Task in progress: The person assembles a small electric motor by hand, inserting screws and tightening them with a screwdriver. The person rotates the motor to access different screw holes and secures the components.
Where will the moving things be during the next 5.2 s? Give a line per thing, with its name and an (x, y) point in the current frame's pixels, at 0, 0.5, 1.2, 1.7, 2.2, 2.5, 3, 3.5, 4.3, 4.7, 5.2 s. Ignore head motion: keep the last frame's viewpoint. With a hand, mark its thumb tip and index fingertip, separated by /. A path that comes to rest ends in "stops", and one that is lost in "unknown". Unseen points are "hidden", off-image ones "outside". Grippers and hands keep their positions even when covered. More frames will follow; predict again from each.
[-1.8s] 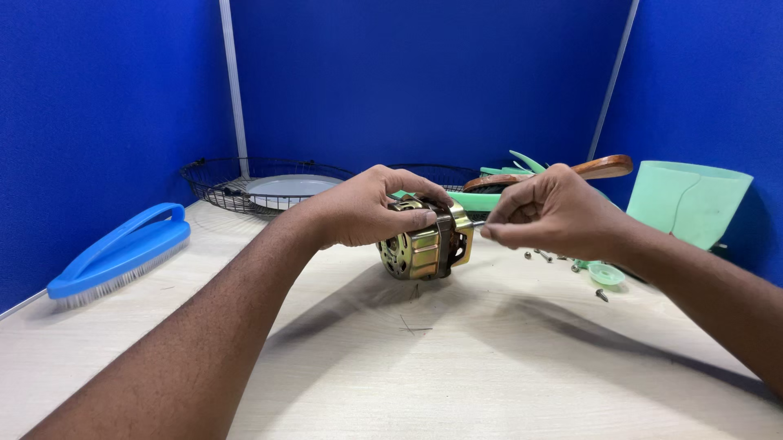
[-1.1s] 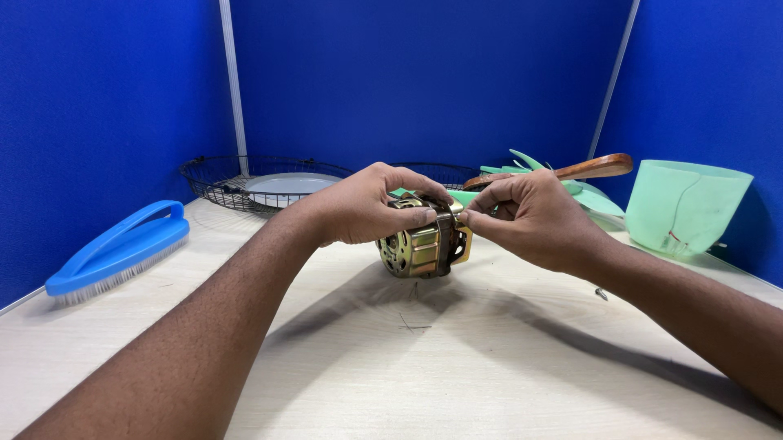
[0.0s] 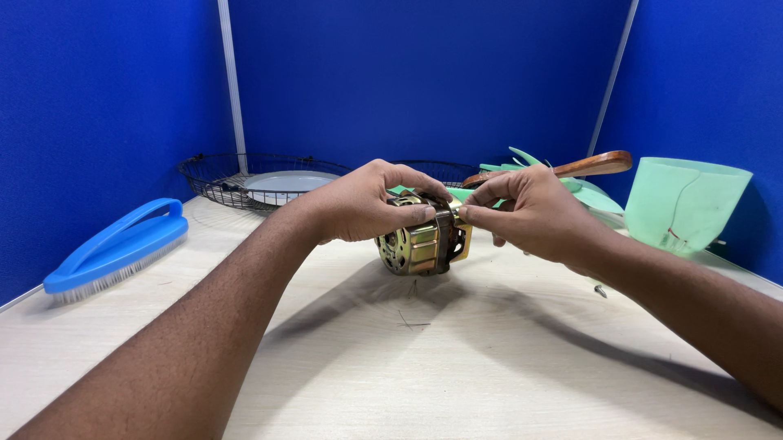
right hand: (461, 214)/(469, 220) (460, 220)/(463, 221) (462, 211)/(450, 200) (469, 213)/(456, 203) (464, 199)/(455, 201) stops

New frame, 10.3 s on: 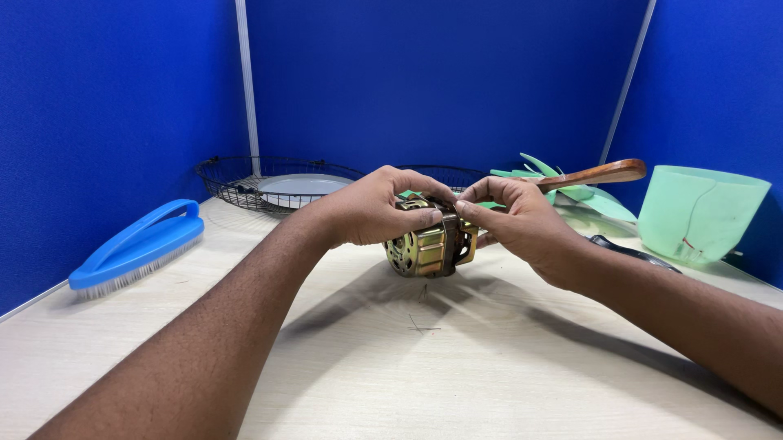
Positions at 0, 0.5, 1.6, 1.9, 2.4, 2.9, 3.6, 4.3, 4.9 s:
brass-colored electric motor: (431, 236) (430, 236) (432, 232) (431, 230) (419, 223) (420, 228) (421, 238) stops
left hand: (443, 217)/(456, 202) (443, 217)/(454, 200) (449, 256)/(427, 199) (438, 199)/(422, 217) (431, 256)/(411, 179) (425, 204)/(407, 197) (426, 195)/(440, 195) (429, 222)/(435, 200) (429, 222)/(435, 199)
right hand: (459, 208)/(460, 211) (459, 207)/(459, 209) (464, 243)/(448, 191) (464, 274)/(443, 183) (448, 236)/(437, 211) (456, 266)/(447, 201) (458, 233)/(444, 205) (452, 208)/(444, 216) (452, 207)/(445, 214)

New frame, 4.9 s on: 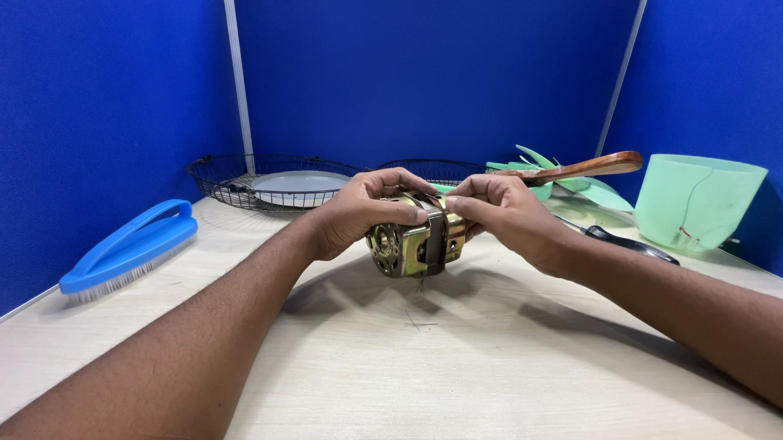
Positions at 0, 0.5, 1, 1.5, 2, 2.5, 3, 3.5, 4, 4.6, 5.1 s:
brass-colored electric motor: (417, 235) (417, 234) (416, 235) (417, 235) (417, 235) (419, 234) (417, 235) (416, 235) (418, 235) (426, 234) (451, 234)
left hand: (425, 217)/(431, 193) (426, 217)/(432, 193) (427, 218)/(433, 194) (427, 219)/(435, 195) (426, 218)/(433, 195) (428, 218)/(435, 193) (426, 218)/(433, 193) (427, 218)/(434, 193) (425, 224)/(427, 186) (447, 255)/(418, 203) (480, 248)/(422, 199)
right hand: (447, 201)/(441, 209) (446, 201)/(442, 213) (448, 204)/(444, 212) (454, 216)/(447, 209) (448, 216)/(446, 217) (447, 214)/(436, 194) (446, 203)/(436, 204) (447, 201)/(436, 206) (479, 182)/(464, 184) (573, 244)/(576, 239) (577, 253)/(575, 245)

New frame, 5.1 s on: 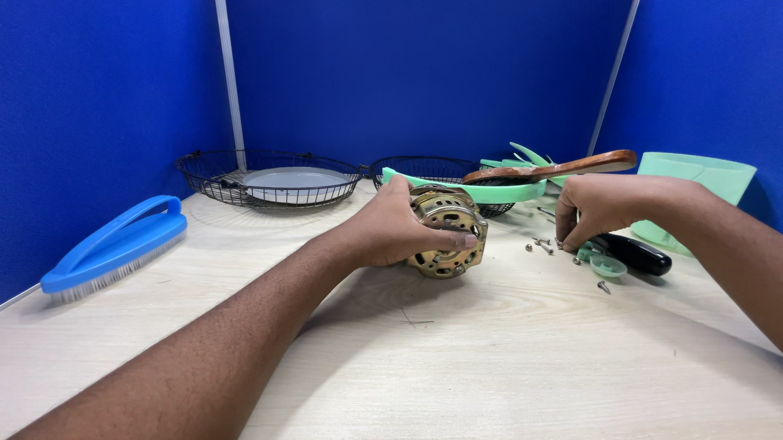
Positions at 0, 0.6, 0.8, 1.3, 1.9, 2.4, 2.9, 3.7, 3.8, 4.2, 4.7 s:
small metal screw: (559, 244) (556, 235) (538, 204) (486, 195) (472, 181) (462, 167) (466, 174) (456, 180) (456, 180) (439, 165) (423, 149)
black-handled screwdriver: (599, 241) (599, 241) (599, 241) (599, 241) (599, 241) hidden hidden (598, 230) (598, 229) (634, 214) (559, 161)
left hand: (473, 246)/(416, 197) (471, 245)/(413, 196) (463, 197)/(410, 171) (483, 204)/(485, 191) (471, 186)/(466, 182) (459, 163)/(452, 162) (462, 177)/(459, 171) (452, 184)/(446, 181) (450, 185)/(446, 182) (436, 168)/(431, 166) (422, 152)/(423, 148)
right hand: (568, 251)/(566, 244) (563, 239)/(569, 240) (543, 205)/(540, 210) (500, 198)/(492, 199) (488, 181)/(477, 182) (481, 170)/(468, 173) (479, 174)/(470, 181) (589, 231)/(607, 225) (592, 231)/(609, 222) (628, 226)/(636, 217) (574, 163)/(563, 171)

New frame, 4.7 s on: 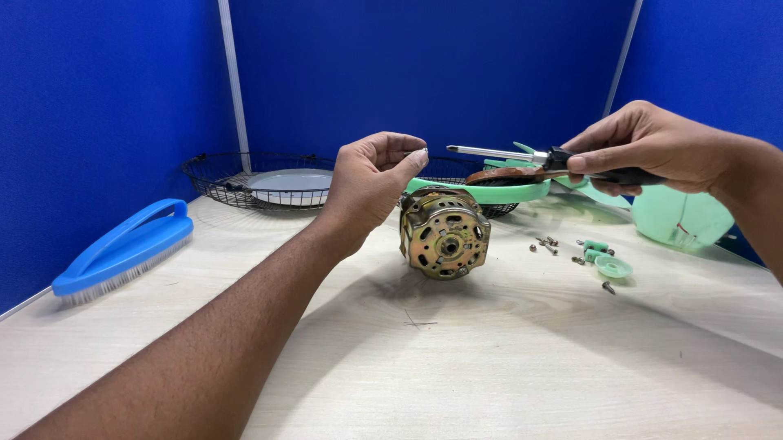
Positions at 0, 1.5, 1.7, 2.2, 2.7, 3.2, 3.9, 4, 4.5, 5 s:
small metal screw: (425, 150) (421, 158) (424, 163) (419, 164) (419, 164) (399, 156) (382, 125) (380, 127) (368, 129) (365, 127)
black-handled screwdriver: (560, 161) (535, 172) (532, 174) (529, 175) (529, 179) (514, 180) (497, 173) (493, 175) (474, 179) (478, 174)
left hand: (423, 154)/(424, 150) (416, 162)/(418, 160) (419, 166)/(422, 163) (418, 168)/(419, 161) (417, 168)/(419, 161) (401, 157)/(407, 159) (384, 128)/(395, 128) (383, 126)/(396, 128) (373, 124)/(385, 130) (371, 122)/(382, 132)
right hand: (577, 163)/(566, 171) (548, 177)/(536, 174) (544, 180)/(532, 179) (543, 180)/(530, 177) (541, 182)/(530, 189) (525, 183)/(521, 199) (507, 177)/(500, 199) (504, 174)/(494, 204) (485, 190)/(477, 201) (499, 184)/(481, 194)

